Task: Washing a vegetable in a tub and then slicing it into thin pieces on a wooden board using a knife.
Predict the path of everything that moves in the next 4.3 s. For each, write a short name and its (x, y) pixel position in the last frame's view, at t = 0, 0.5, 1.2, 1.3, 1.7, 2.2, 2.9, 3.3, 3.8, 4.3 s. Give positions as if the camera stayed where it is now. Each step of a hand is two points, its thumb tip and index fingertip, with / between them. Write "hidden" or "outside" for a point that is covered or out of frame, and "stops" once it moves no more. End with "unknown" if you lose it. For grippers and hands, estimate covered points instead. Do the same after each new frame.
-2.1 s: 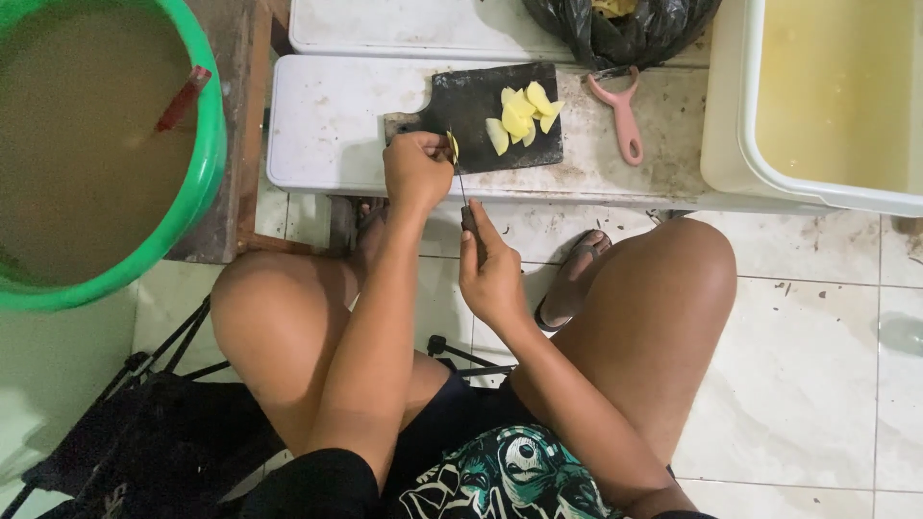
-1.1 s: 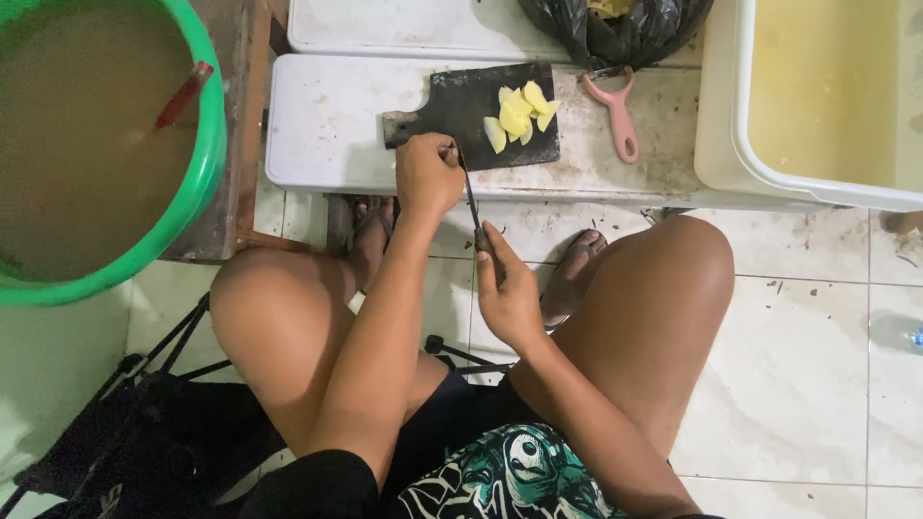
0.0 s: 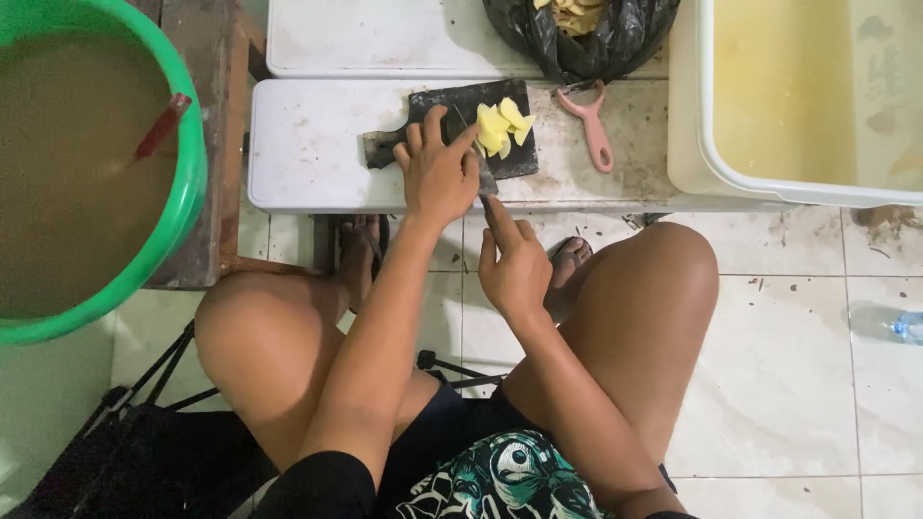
kitchen knife with dark handle: (485, 179) (579, 126) (553, 150) (547, 142) (536, 119) (534, 106) (480, 202) (468, 184) (463, 182) (465, 177)
pile of yellow potato slices: (502, 127) (502, 127) (502, 127) (497, 124) (489, 106) (486, 94) stops
left hand: (465, 152)/(474, 134) (441, 164)/(432, 149) (422, 152)/(422, 144) (423, 152)/(423, 144) (421, 152)/(421, 145) (424, 150)/(428, 147) (427, 152)/(429, 150) (438, 166)/(438, 167) (440, 171)/(444, 163) (442, 163)/(441, 161)
right hand: (493, 235)/(492, 201) (593, 155)/(599, 125) (590, 151)/(580, 128) (587, 143)/(579, 122) (579, 120)/(567, 102) (580, 111)/(568, 87) (489, 233)/(497, 221) (478, 221)/(476, 191) (482, 215)/(471, 189) (485, 216)/(474, 189)

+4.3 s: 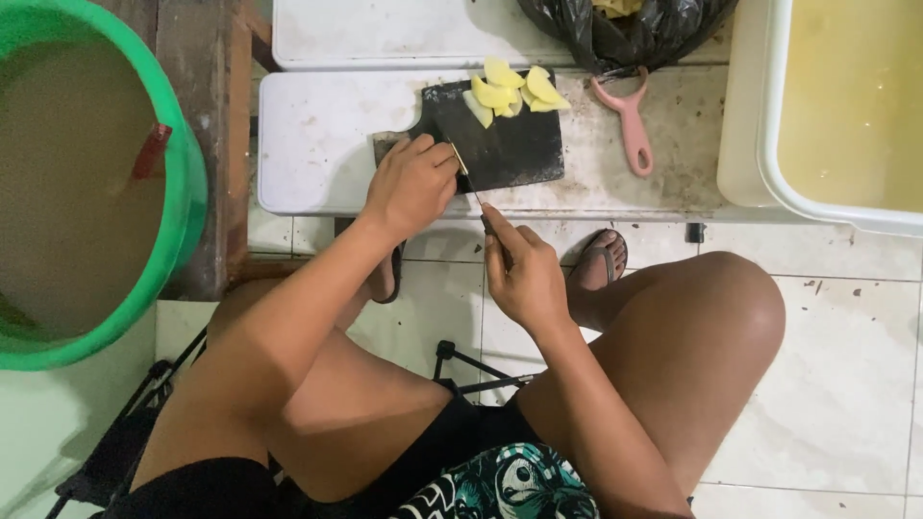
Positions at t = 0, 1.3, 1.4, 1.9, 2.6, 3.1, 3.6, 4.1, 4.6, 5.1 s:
kitchen knife with dark handle: (476, 196) (503, 213) (494, 225) (482, 214) (477, 202) (494, 212) (479, 213) (476, 212) (479, 219) (479, 205)
left hand: (455, 172)/(454, 169) (450, 171)/(446, 175) (450, 171)/(445, 177) (452, 168)/(446, 176) (451, 168)/(446, 178) (450, 168)/(444, 180) (449, 171)/(437, 184) (448, 170)/(439, 183) (447, 170)/(439, 181) (449, 167)/(442, 175)
right hand: (497, 241)/(486, 209) (527, 272)/(518, 242) (511, 274)/(504, 243) (505, 266)/(496, 235) (497, 250)/(489, 218) (515, 263)/(506, 232) (501, 267)/(492, 237) (494, 259)/(487, 229) (501, 269)/(492, 238) (494, 256)/(489, 225)

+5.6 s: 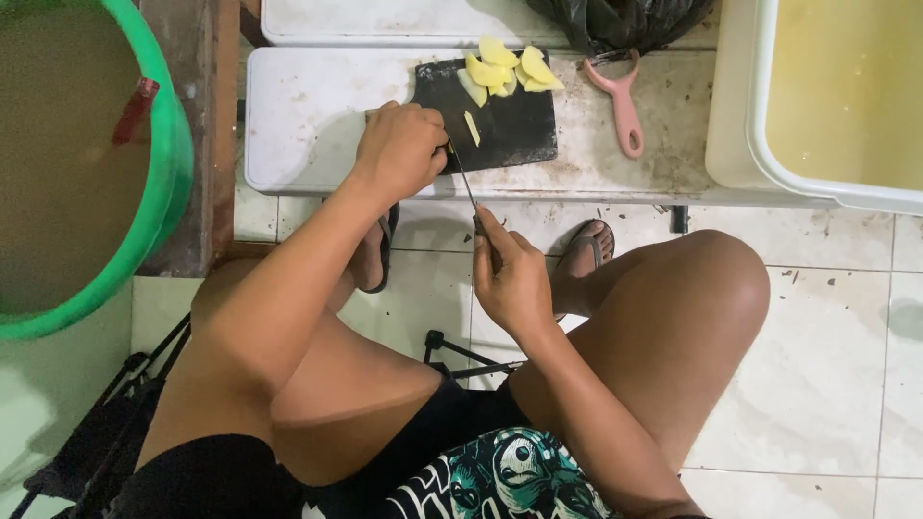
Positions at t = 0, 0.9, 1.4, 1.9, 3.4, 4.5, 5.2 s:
kitchen knife with dark handle: (470, 193) (485, 193) (467, 196) (482, 195) (458, 192) (478, 198) (513, 199)
bunch of thin potato strips: (472, 128) (472, 128) (472, 128) (472, 128) (472, 128) (465, 130) (507, 129)
left hand: (439, 147)/(427, 159) (437, 146)/(427, 160) (438, 149)/(428, 159) (439, 148)/(426, 160) (424, 145)/(417, 162) (411, 122)/(428, 109) (499, 157)/(496, 149)
right hand: (487, 243)/(480, 212) (503, 247)/(497, 216) (486, 248)/(479, 217) (497, 246)/(493, 215) (474, 246)/(473, 209) (495, 245)/(494, 211) (518, 251)/(519, 214)

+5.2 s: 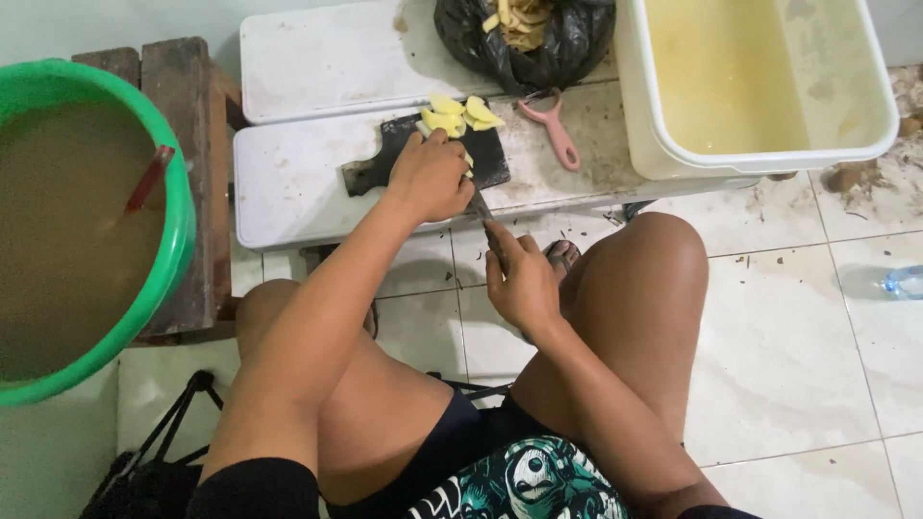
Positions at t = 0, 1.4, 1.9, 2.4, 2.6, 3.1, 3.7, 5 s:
kitchen knife with dark handle: (482, 211) (570, 175) (568, 177) (488, 208) (458, 217) (446, 221) (446, 220) (457, 229)
yellow potato piece: hidden (431, 126) (422, 130) (424, 173) (419, 173) (423, 182) stops
left hand: (465, 182)/(461, 178) (428, 132)/(427, 123) (424, 134)/(432, 136) (420, 168)/(431, 161) (418, 169)/(422, 155) (418, 179)/(419, 181) (412, 182)/(399, 191) (412, 180)/(412, 189)
right hand: (494, 254)/(489, 223) (594, 207)/(581, 178) (586, 209)/(578, 178) (516, 247)/(508, 220) (481, 253)/(475, 230) (464, 260)/(460, 232) (456, 261)/(455, 227) (473, 274)/(470, 239)

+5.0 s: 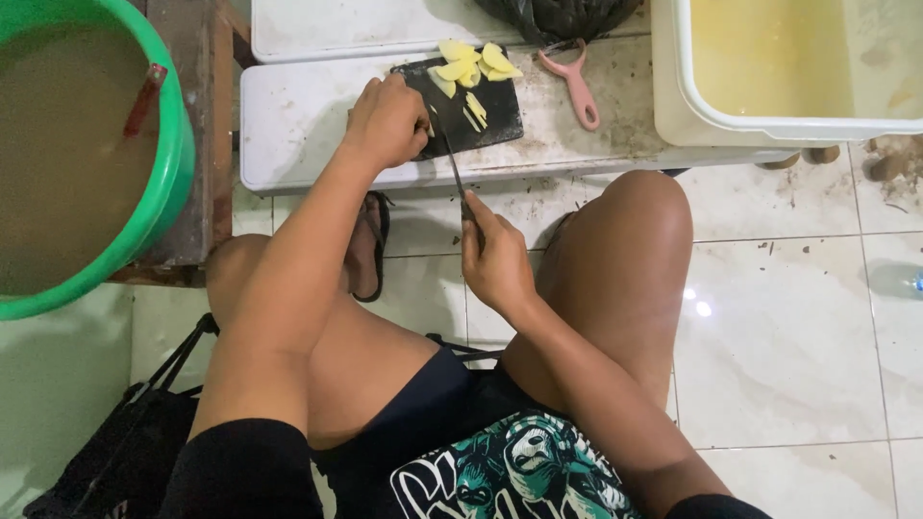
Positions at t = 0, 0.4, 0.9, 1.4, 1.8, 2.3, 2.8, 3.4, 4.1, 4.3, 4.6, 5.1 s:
kitchen knife with dark handle: (457, 177) (447, 174) (444, 172) (449, 177) (445, 174) (452, 176) (442, 178) (449, 176) (438, 174) (437, 173) (438, 173) (444, 187)
right hand: (471, 226)/(471, 190) (458, 223)/(460, 186) (451, 219)/(454, 185) (460, 225)/(461, 189) (454, 222)/(457, 186) (462, 224)/(465, 188) (449, 222)/(453, 188) (458, 224)/(462, 188) (450, 223)/(449, 191) (451, 222)/(449, 192) (452, 223)/(449, 194) (460, 236)/(456, 206)

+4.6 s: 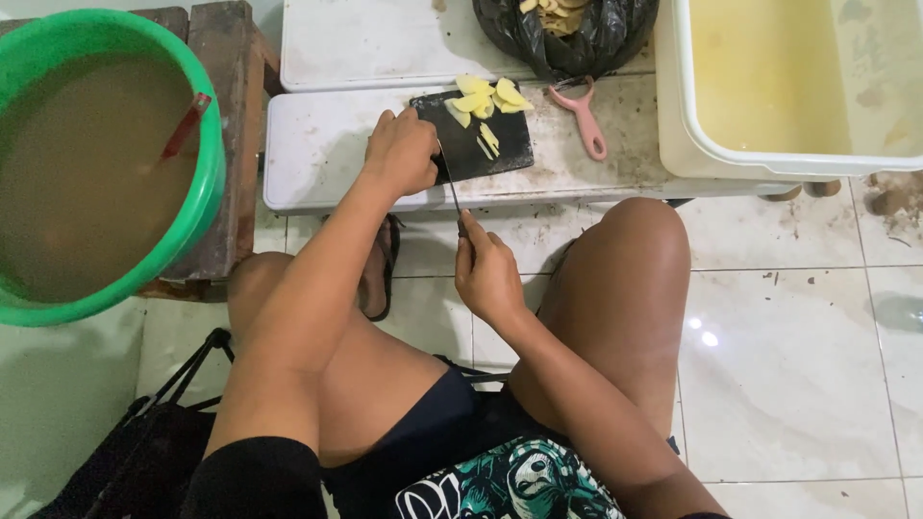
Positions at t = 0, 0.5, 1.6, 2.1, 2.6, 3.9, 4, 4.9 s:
kitchen knife with dark handle: (454, 196) (460, 209) (493, 195) (495, 193) (512, 179) (513, 180) (521, 182) (532, 168)
yellow potato piece: (438, 147) (441, 152) (479, 145) hidden hidden hidden hidden hidden
left hand: (430, 159)/(430, 157) (427, 160)/(426, 162) (426, 141)/(447, 131) (479, 173)/(473, 152) (459, 116)/(461, 95) (466, 140)/(497, 133) (458, 131)/(493, 112) (447, 98)/(455, 87)
right hand: (467, 244)/(464, 216) (474, 257)/(471, 228) (500, 240)/(504, 206) (501, 242)/(502, 210) (526, 220)/(525, 189) (534, 239)/(526, 201) (542, 236)/(534, 198) (544, 219)/(544, 188)

